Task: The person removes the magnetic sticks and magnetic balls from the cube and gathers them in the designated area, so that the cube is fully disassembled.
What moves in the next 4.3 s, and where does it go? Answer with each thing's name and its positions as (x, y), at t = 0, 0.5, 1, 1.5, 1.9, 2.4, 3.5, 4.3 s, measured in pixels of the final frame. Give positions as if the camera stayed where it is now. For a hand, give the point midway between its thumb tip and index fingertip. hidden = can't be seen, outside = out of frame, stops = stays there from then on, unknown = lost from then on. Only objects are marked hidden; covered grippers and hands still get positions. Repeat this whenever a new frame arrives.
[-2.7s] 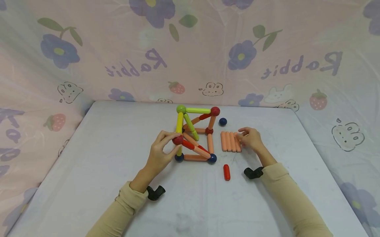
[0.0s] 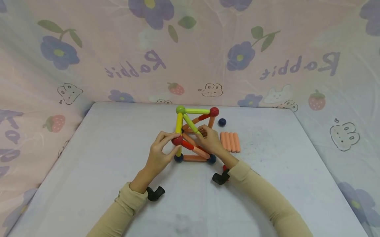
short green magnetic stick: (200, 136) (202, 135) (207, 140) (221, 155) (232, 164) (234, 173) stops
right hand: (198, 133) (200, 133) (206, 139) (219, 151) (230, 158) (233, 167) (231, 155) (196, 127)

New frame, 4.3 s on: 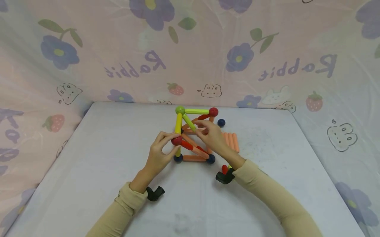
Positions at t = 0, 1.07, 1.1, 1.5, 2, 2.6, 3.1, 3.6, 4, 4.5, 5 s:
long green magnetic stick: (189, 122) (188, 122) (188, 122) (189, 121) (189, 121) (204, 129) (223, 141) (238, 145) stops
right hand: (195, 128) (187, 119) (187, 119) (187, 117) (188, 118) (202, 126) (223, 135) (239, 139) (243, 138) stops

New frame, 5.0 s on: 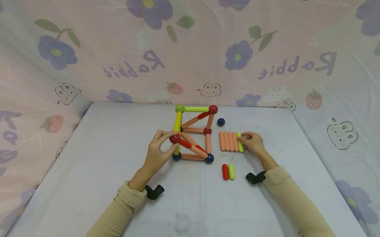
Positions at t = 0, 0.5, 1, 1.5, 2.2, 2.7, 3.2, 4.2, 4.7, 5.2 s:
magnetic stick-and-ball cube frame: (193, 135) (193, 134) (193, 134) (193, 135) (189, 135) (186, 134) (183, 135) (187, 139) stops
red magnetic ball: (175, 138) (175, 138) (175, 138) (174, 138) (176, 142) (183, 145) (196, 142) (210, 137) (212, 137) (213, 138)
long yellow magnetic stick: (178, 122) (178, 122) (178, 122) (178, 122) (174, 126) (173, 130) (179, 134) (191, 138) stops
long yellow magnetic stick: (176, 150) (176, 150) (176, 150) (176, 150) (177, 154) hidden hidden (207, 148) stops
left hand: (179, 140) (173, 129) (172, 107) (180, 105) (174, 110) (165, 117) (163, 126) (178, 141) stops
right hand: (242, 137) (234, 138) (197, 142) (176, 140) (177, 142) (183, 145) (195, 142) (207, 137) stops

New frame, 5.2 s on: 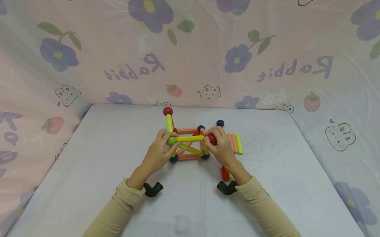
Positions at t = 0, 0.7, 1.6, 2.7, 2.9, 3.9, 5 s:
red magnetic ball: (213, 139) (215, 136) (216, 137) (232, 133) (235, 128) (230, 123) (228, 124)
right hand: (209, 137) (211, 133) (212, 133) (227, 128) (231, 125) (231, 122) (230, 121)

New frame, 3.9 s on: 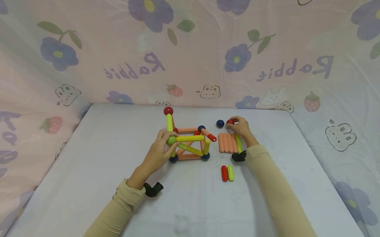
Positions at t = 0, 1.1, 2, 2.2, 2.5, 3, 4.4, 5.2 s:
long yellow magnetic stick: (191, 138) (191, 138) (187, 136) (185, 136) (186, 137) hidden (240, 137) (248, 143)
right hand: (231, 122) (230, 121) (184, 137) (181, 138) (181, 137) (186, 136) (237, 135) (248, 136)

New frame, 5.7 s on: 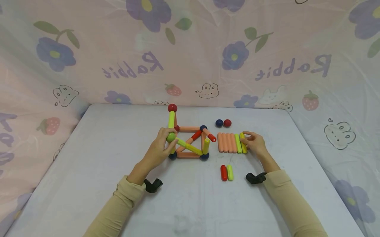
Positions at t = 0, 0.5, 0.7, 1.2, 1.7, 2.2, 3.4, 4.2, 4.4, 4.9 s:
long yellow magnetic stick: (206, 146) (206, 146) (206, 146) (206, 146) (206, 146) (206, 146) (214, 147) (241, 139) (245, 137) (247, 138)
right hand: (244, 136) (246, 137) (245, 138) (231, 147) (214, 150) (206, 152) (213, 153) (240, 145) (245, 142) (250, 141)

